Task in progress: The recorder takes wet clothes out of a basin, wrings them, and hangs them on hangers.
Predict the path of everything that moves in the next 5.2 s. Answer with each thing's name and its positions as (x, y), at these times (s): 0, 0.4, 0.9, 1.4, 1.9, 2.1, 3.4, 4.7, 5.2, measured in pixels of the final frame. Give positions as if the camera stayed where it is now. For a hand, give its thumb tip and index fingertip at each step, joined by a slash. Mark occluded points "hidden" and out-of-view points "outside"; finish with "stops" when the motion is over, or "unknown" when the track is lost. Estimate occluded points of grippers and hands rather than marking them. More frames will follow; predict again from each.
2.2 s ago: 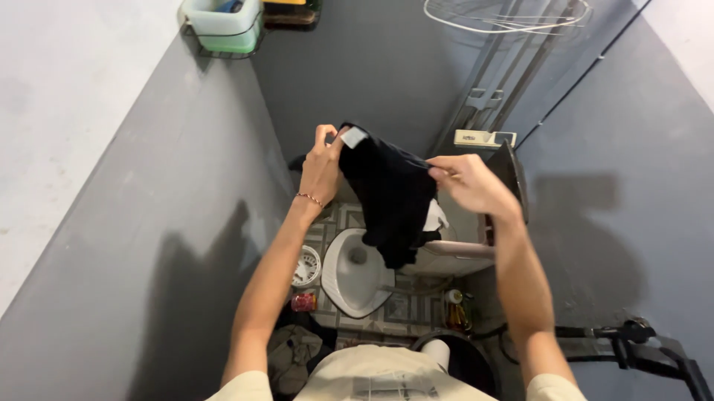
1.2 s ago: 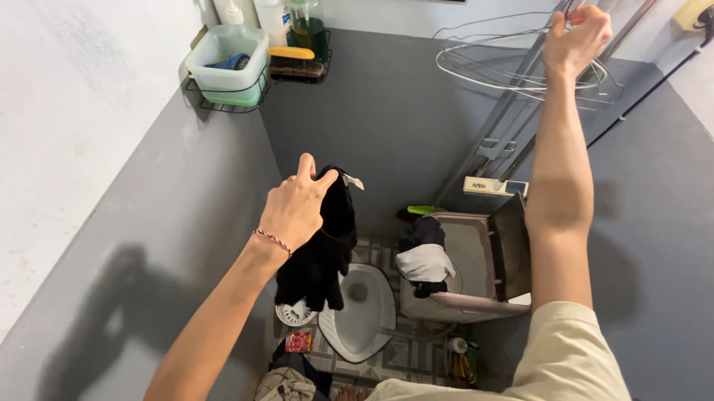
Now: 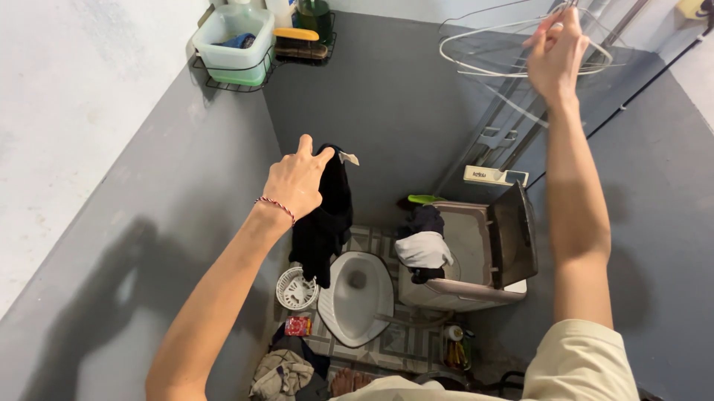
black T-shirt: (324, 223) (328, 224) (324, 229) (345, 244) (360, 253) (347, 257) (331, 249) (324, 208) (317, 227)
thin wire hanger: (530, 84) (471, 148) (458, 203) (420, 233) (379, 191) (385, 231) (346, 175) (445, 139) (405, 156)
left hand: (305, 182)/(324, 155) (305, 182)/(324, 152) (298, 189)/(326, 153) (334, 201)/(368, 173) (346, 199)/(380, 168) (367, 211)/(385, 184) (350, 144)/(335, 139) (225, 153)/(222, 149) (217, 158)/(215, 156)
right hand: (545, 28)/(547, 29) (480, 106)/(485, 108) (470, 171)/(473, 173) (370, 190)/(372, 191) (369, 193)/(369, 196) (379, 181)/(381, 186) (399, 202)/(415, 211) (463, 80)/(473, 90) (407, 83)/(426, 97)

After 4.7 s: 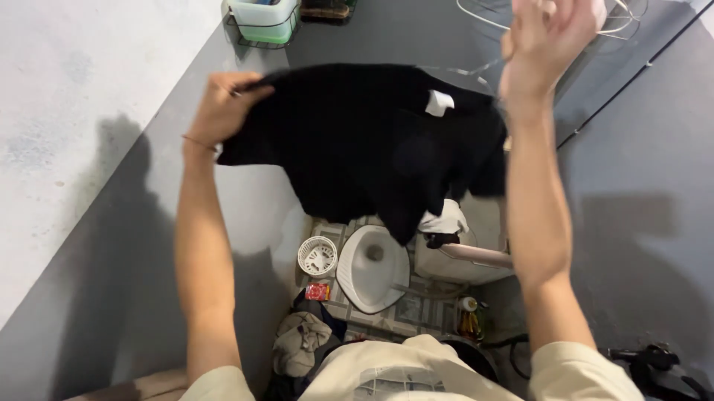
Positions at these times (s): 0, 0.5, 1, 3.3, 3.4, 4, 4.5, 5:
black T-shirt: (363, 139) (356, 157) (397, 161) outside outside outside outside hidden
thin wire hanger: (474, 78) (437, 93) (431, 74) hidden hidden hidden hidden hidden
left hand: (271, 93)/(268, 90) (262, 102)/(259, 101) (277, 137)/(276, 128) unknown
right hand: (493, 18)/(503, 25) (441, 20)/(459, 31) (406, 3)/(456, 17) outside outside outside (373, 93)/(395, 105) outside

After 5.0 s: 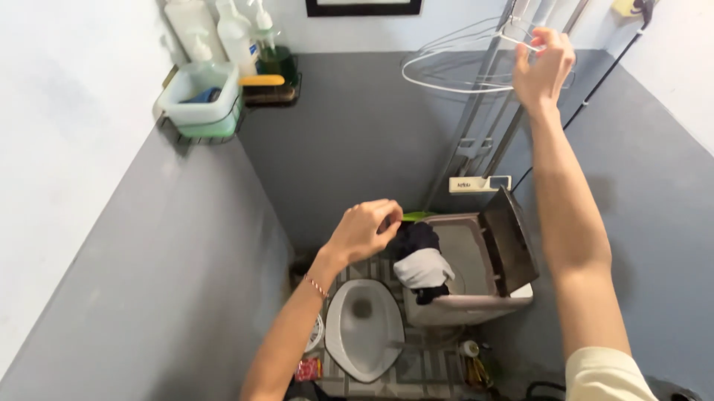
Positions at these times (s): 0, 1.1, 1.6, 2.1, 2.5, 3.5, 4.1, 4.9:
thin wire hanger: hidden (546, 72) (511, 66) (493, 113) (428, 231) (491, 335) (493, 315) (436, 141)
dark navy top: (415, 237) (415, 237) (415, 237) (415, 237) (415, 237) (424, 222) (418, 195) (389, 273)
left hand: (395, 223)/(393, 219) (368, 205)/(367, 203) (358, 209)/(356, 206) (351, 204)/(347, 184) (370, 226)/(379, 211) (418, 218)/(417, 213) (412, 158)/(415, 157) (364, 241)/(370, 209)
right hand: (520, 48)/(529, 35) (527, 6)/outside outside (493, 43)/(483, 54) (440, 197)/(463, 163) (486, 379)/(478, 374) (479, 361)/(473, 357) (417, 224)/(427, 203)

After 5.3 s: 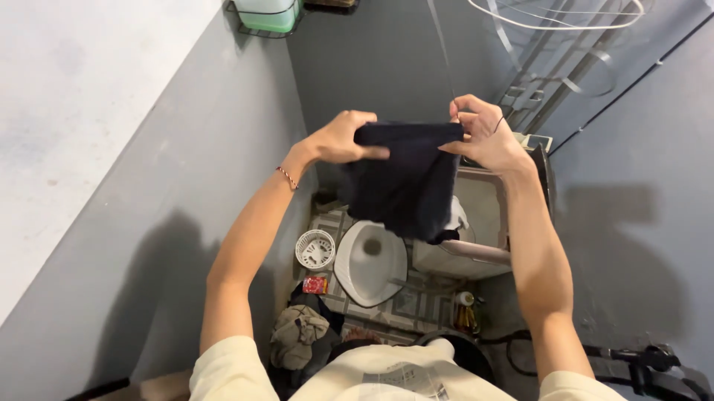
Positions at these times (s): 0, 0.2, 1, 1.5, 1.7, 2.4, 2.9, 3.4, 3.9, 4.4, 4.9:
thin wire hanger: (480, 56) (487, 43) (527, 32) (523, 41) (486, 56) (499, 85) (533, 93) (492, 118) (444, 182) (437, 179) (430, 184)
dark navy top: (404, 180) (388, 157) (401, 173) (416, 160) (411, 169) (401, 196) (407, 202) (380, 197) (330, 191) (354, 202) (367, 205)
left hand: (384, 161)/(377, 136) (374, 165)/(370, 120) (343, 134)/(341, 119) (347, 109)/(363, 114) (369, 108)/(395, 118) (373, 180)/(392, 172) (363, 192)/(366, 187) (332, 132)/(333, 123) (335, 126)/(335, 94) (334, 136)/(337, 101) (367, 143)/(371, 121)
right hand: (441, 150)/(450, 119) (447, 132)/(455, 98) (489, 97)/(488, 64) (482, 111)/(486, 87) (447, 130)/(461, 114) (442, 128)/(449, 112) (452, 149)/(465, 130) (472, 188)/(479, 179) (485, 207)/(473, 210) (478, 203)/(468, 208) (458, 196)/(446, 211)

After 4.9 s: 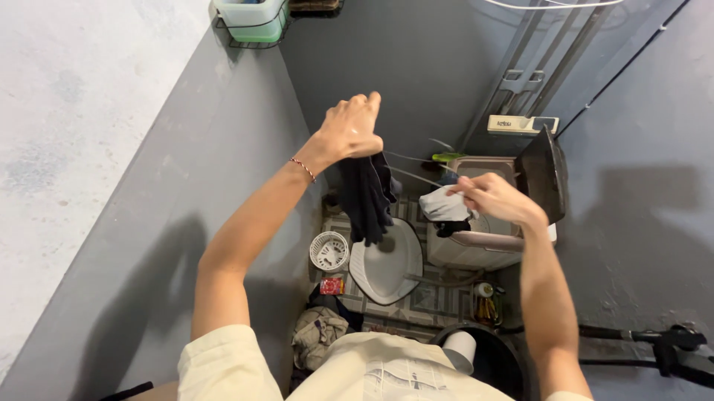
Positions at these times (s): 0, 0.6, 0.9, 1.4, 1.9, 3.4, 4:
thin wire hanger: (430, 170) (411, 168) (405, 151) (369, 159) (351, 160) (417, 121) (427, 96)
dark navy top: (366, 195) (361, 208) (357, 202) (352, 197) (357, 216) (393, 185) (398, 168)
left hand: (363, 135)/(365, 113) (378, 150)/(373, 150) (380, 129)/(367, 133) (372, 142)/(338, 143) (327, 143)/(296, 162) (318, 112)/(298, 110) (295, 95)/(288, 94)
right hand: (458, 180)/(449, 196) (443, 170)/(420, 196) (426, 173)/(456, 171) (379, 189)/(377, 174) (439, 203)/(419, 185) (401, 52)/(445, 49) (394, 21)/(451, 2)

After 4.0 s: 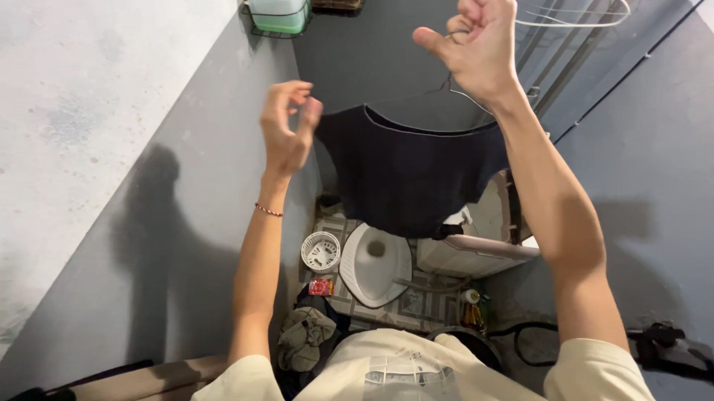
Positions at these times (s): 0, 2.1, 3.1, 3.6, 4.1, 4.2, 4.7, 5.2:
dark navy top: (407, 173) outside hidden hidden hidden hidden hidden hidden
white garment: (441, 218) (441, 218) (441, 218) (470, 209) (516, 186) (525, 182) (543, 166) (499, 191)
left hand: (316, 94)/(308, 93) outside (425, 217)/(424, 214) (414, 259)/(415, 256) (441, 233)/(442, 230) (446, 227)/(446, 223) (486, 253)/(465, 221) (431, 211)/(431, 194)
right hand: (416, 34)/(470, 22) outside (468, 226)/(466, 208) (498, 206)/(497, 204) (550, 171)/(548, 170) (568, 165)/(566, 163) (610, 138)/(610, 142) (593, 142)/(595, 141)

